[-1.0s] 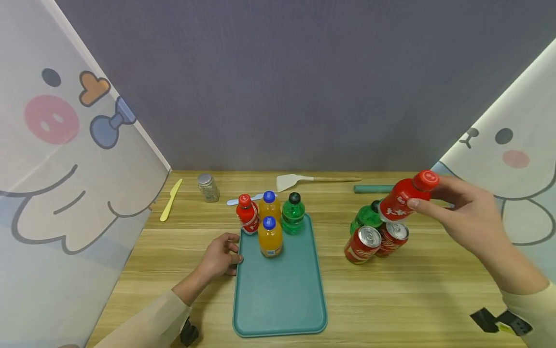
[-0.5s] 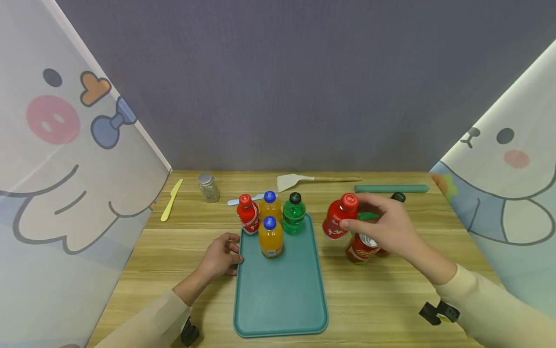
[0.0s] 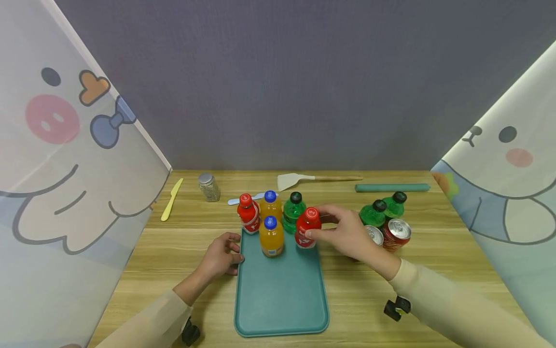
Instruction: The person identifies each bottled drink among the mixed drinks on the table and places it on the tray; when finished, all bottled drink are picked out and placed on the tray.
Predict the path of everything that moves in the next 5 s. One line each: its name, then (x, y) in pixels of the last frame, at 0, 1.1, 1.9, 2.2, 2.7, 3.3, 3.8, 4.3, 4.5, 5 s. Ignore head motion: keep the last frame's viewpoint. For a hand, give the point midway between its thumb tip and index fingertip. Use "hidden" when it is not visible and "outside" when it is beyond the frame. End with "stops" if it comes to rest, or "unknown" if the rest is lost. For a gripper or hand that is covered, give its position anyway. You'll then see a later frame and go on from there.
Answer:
red drink bottle with red cap: (308, 227) (296, 236) stops
green soda bottle with black cap: (393, 207) (393, 207) (393, 207) (393, 207) (393, 207) (393, 206) (397, 204) (413, 190) (421, 181) (382, 186)
right hand: (308, 226) (301, 232) (408, 193) (418, 195) (402, 205) (399, 206) (409, 200) (429, 182) (438, 172) (399, 179)

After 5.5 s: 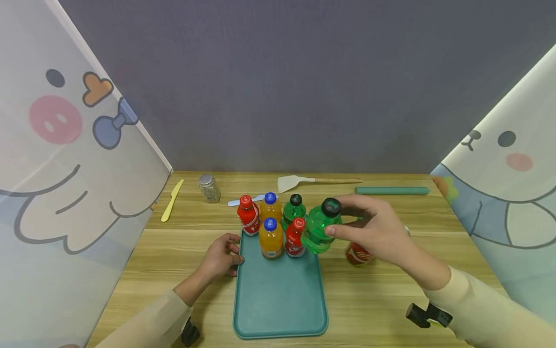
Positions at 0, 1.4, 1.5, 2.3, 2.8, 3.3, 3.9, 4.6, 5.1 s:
green soda bottle with black cap: (321, 227) (267, 269) stops
right hand: (330, 222) (262, 270) (262, 270) (294, 256) (358, 209) (384, 198) (381, 212) stops

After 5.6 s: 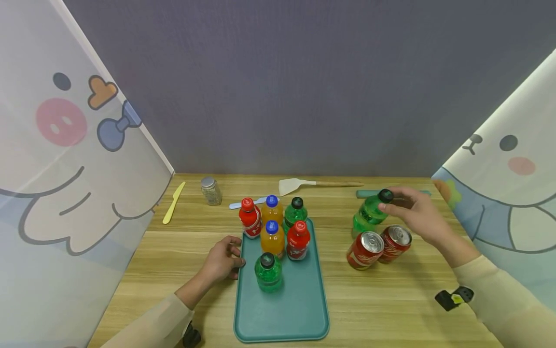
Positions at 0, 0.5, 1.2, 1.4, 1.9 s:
green soda bottle with black cap: (372, 212) (360, 205) (318, 251) (311, 261) (305, 270)
right hand: (386, 202) (374, 195) (323, 244) (314, 255) (304, 267)

